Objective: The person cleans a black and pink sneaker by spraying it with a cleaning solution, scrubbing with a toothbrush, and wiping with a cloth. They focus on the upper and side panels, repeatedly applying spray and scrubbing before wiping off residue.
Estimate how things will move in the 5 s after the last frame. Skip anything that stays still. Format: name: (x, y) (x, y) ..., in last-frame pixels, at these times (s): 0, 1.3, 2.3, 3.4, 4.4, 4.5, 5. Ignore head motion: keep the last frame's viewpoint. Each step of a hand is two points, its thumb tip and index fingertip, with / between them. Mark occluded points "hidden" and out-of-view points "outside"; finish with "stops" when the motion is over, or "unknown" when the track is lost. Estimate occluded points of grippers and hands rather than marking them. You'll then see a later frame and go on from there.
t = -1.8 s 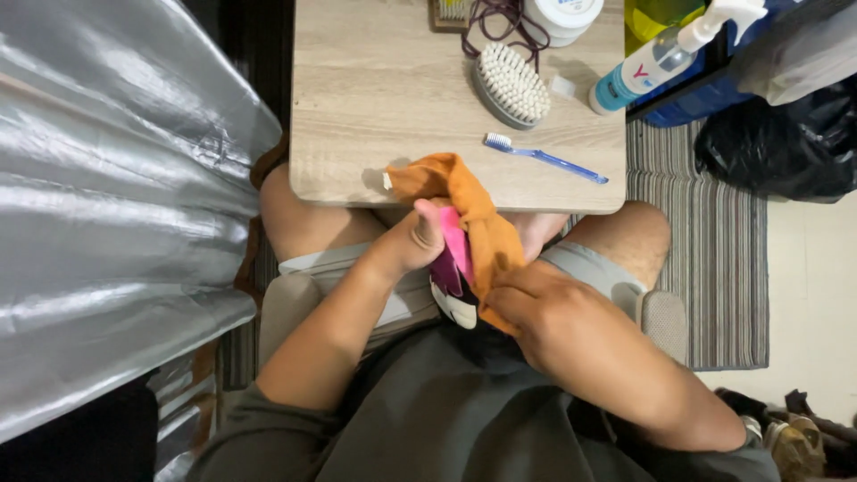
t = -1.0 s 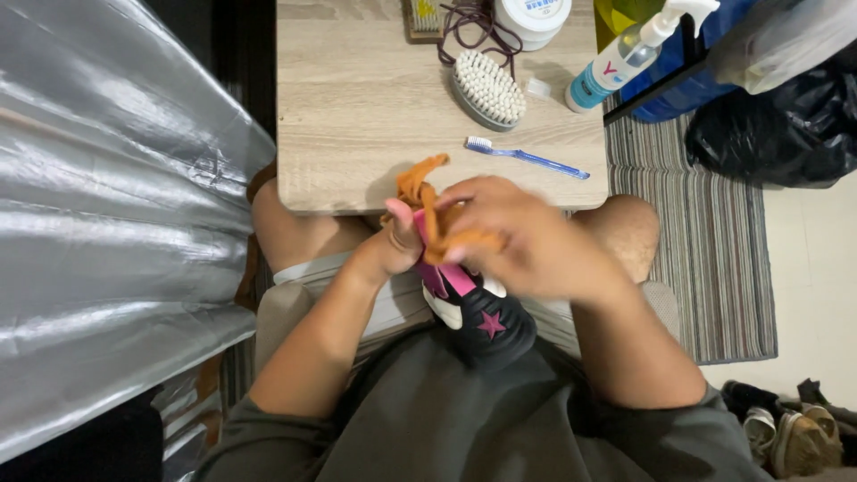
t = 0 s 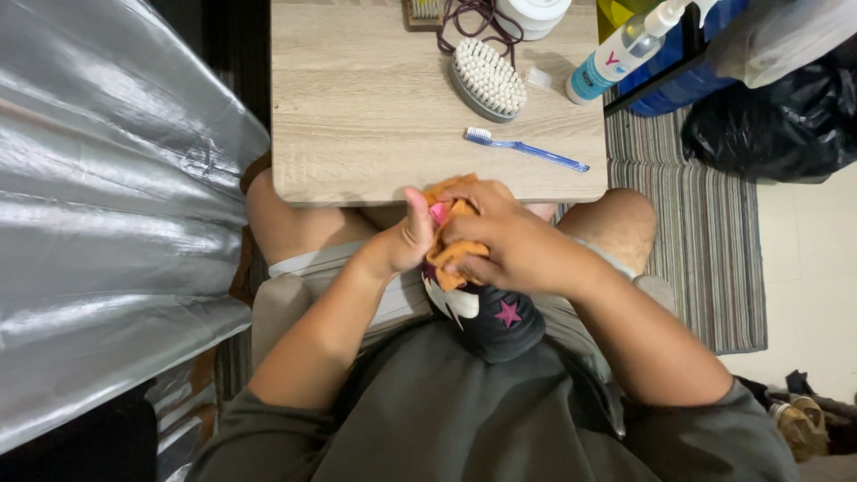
black and pink sneaker: (479, 297) (469, 298) (482, 290) (447, 260) (466, 297) (474, 300) (459, 281)
orange cloth: (455, 230) (470, 245) (497, 192) (485, 282) (447, 242) (448, 236) (503, 243)
left hand: (406, 194)/(503, 202) (400, 186)/(490, 219) (459, 287)/(456, 255) (441, 283)/(466, 233) (407, 275)/(447, 288) (409, 285)/(461, 284) (438, 244)/(458, 204)
right hand: (445, 269)/(446, 242) (453, 285)/(462, 267) (491, 186)/(505, 198) (482, 346)/(472, 320) (439, 274)/(460, 256) (431, 286)/(459, 243) (464, 343)/(493, 227)

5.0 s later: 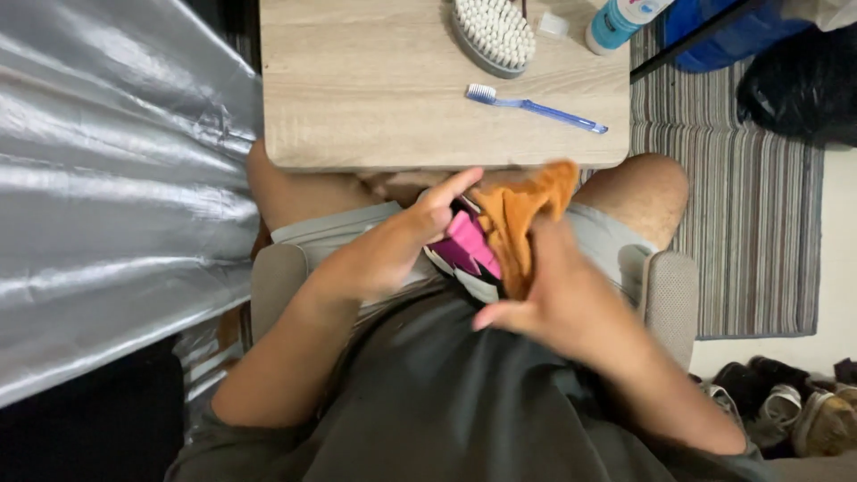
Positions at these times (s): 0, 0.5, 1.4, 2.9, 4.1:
black and pink sneaker: (469, 257) (444, 277) (461, 273) (431, 281) (475, 231)
orange cloth: (520, 217) (499, 195) (538, 201) (476, 219) (460, 207)
left hand: (445, 217)/(472, 172) (477, 249)/(486, 149) (473, 254)/(478, 234) (467, 254)/(461, 239) (454, 241)/(455, 204)
right hand: (472, 322)/(511, 199) (472, 258)/(466, 194) (521, 239)/(514, 221) (473, 261)/(483, 248) (475, 277)/(457, 246)

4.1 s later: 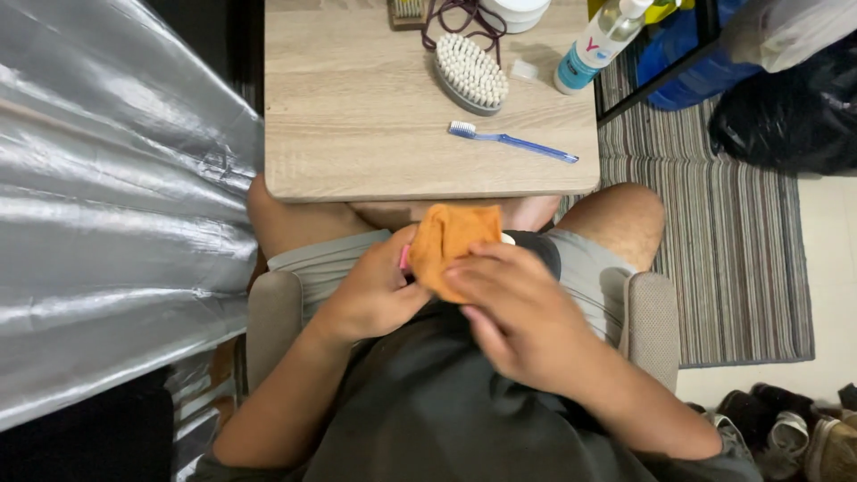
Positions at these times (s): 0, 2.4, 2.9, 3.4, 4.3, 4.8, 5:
black and pink sneaker: (469, 265) (473, 268) (476, 269) (467, 269) (451, 250) (454, 264) (464, 262)
orange cloth: (453, 244) hidden hidden hidden (493, 275) (474, 245) (507, 250)
left hand: (449, 275)/(449, 241) (439, 299)/(468, 243) (440, 303)/(475, 242) (448, 295)/(477, 242) (465, 271)/(482, 248) (458, 259)/(467, 230) (455, 256)/(466, 223)

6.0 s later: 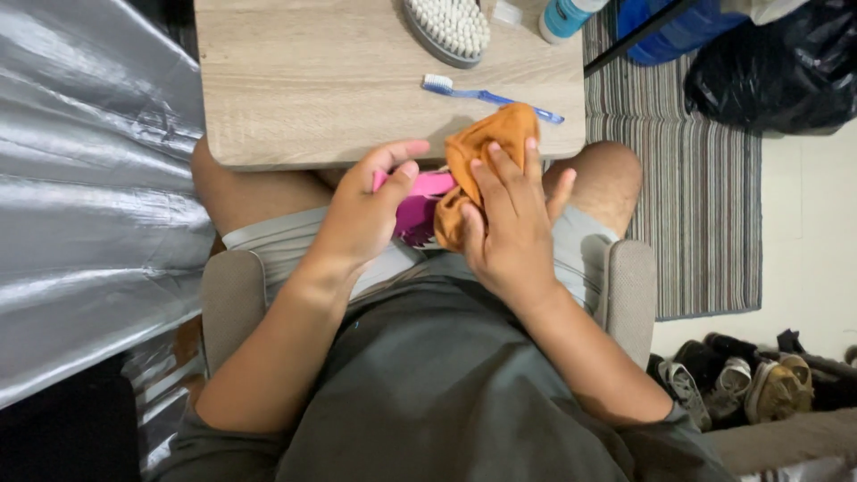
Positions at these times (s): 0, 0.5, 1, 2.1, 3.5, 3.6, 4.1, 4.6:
black and pink sneaker: (435, 212) (446, 207) (473, 197) (417, 171) (444, 210) (444, 229) (435, 210) (426, 210)
orange cloth: (482, 161) (439, 181) (411, 187) (462, 249) (407, 285) stops
left hand: (416, 167)/(433, 147) (407, 169)/(423, 152) (368, 158)/(426, 145) (355, 151)/(338, 98) (345, 215)/(379, 177) (338, 252)/(397, 206) (378, 165)/(380, 184) (371, 156)/(379, 196)
right hand: (470, 202)/(473, 167) (465, 205)/(458, 176) (408, 256)/(392, 225) (517, 190)/(513, 156) (467, 264)/(482, 209) (457, 293)/(471, 248) (435, 261)/(449, 226) (426, 254)/(456, 206)

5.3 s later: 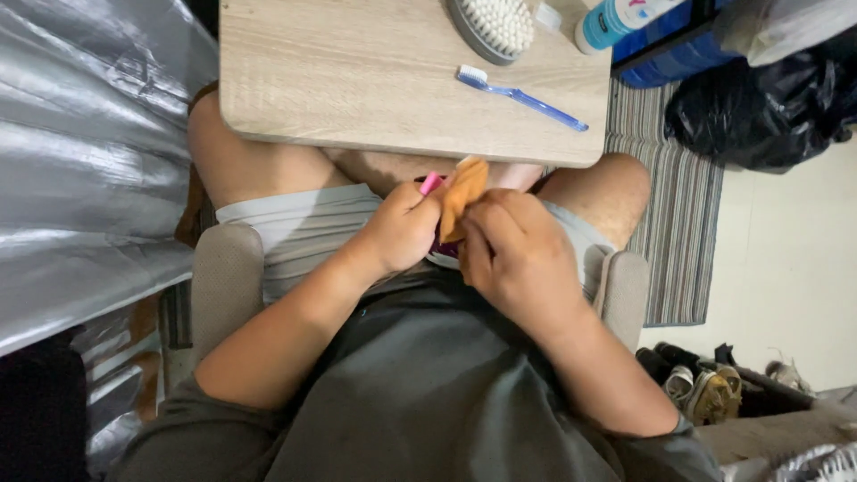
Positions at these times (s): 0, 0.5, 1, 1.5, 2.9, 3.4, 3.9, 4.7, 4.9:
black and pink sneaker: (453, 234) (448, 237) (461, 234) (470, 235) (485, 224) (525, 210) (466, 145) (414, 120) (423, 127)
orange cloth: (462, 198) (457, 200) (495, 252) (514, 270) (554, 253) (597, 253) (549, 234) (495, 200) (495, 206)
left hand: (445, 198)/(450, 237) (445, 187)/(443, 239) (470, 195)/(461, 247) (465, 197)/(453, 244) (455, 165)/(442, 201) (462, 245)/(428, 182) (342, 178)/(370, 75) (260, 72)/(289, 71) (252, 82)/(304, 70)
right hand: (461, 214)/(463, 216) (457, 227)/(465, 218) (477, 243)/(486, 232) (504, 247)/(513, 237) (518, 280)/(541, 200) (563, 235)/(602, 177) (573, 185)/(542, 174) (518, 166)/(524, 138) (535, 159)/(522, 140)

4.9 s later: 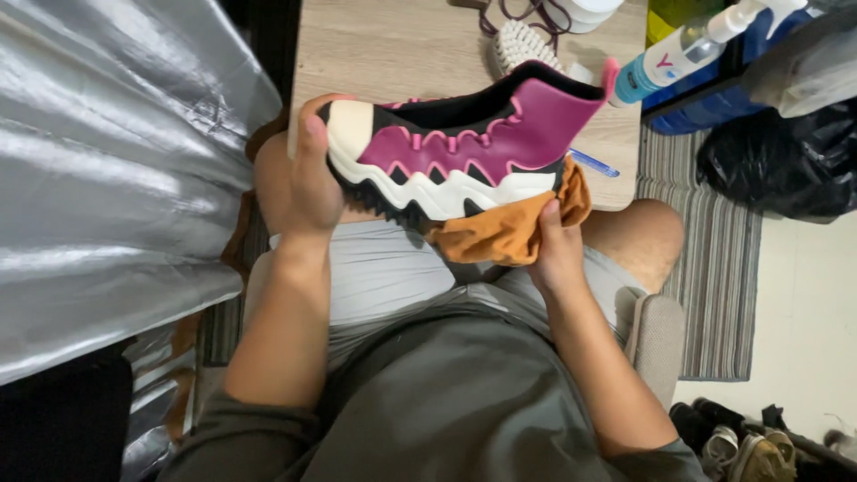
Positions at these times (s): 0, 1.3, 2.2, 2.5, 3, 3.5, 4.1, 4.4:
black and pink sneaker: (449, 158) (464, 183) (471, 201) (509, 233) (556, 238) (565, 266) (526, 225) (536, 204)
orange cloth: (509, 228) (514, 248) (615, 291) (597, 313) (618, 307) (589, 325) (611, 293) (565, 337)
left hand: (306, 116)/(349, 106) (373, 190)/(359, 87) (425, 258)/(409, 153) (477, 304)/(462, 208) (536, 314)/(535, 245) (562, 363)/(583, 318) (479, 262)/(442, 199) (468, 248)/(421, 195)
right hand: (552, 190)/(542, 173) (539, 232)/(542, 199) (620, 309)/(588, 225) (596, 307)/(605, 309) (633, 287)/(610, 251) (583, 305)/(572, 307) (630, 280)/(619, 261) (572, 336)/(555, 305)

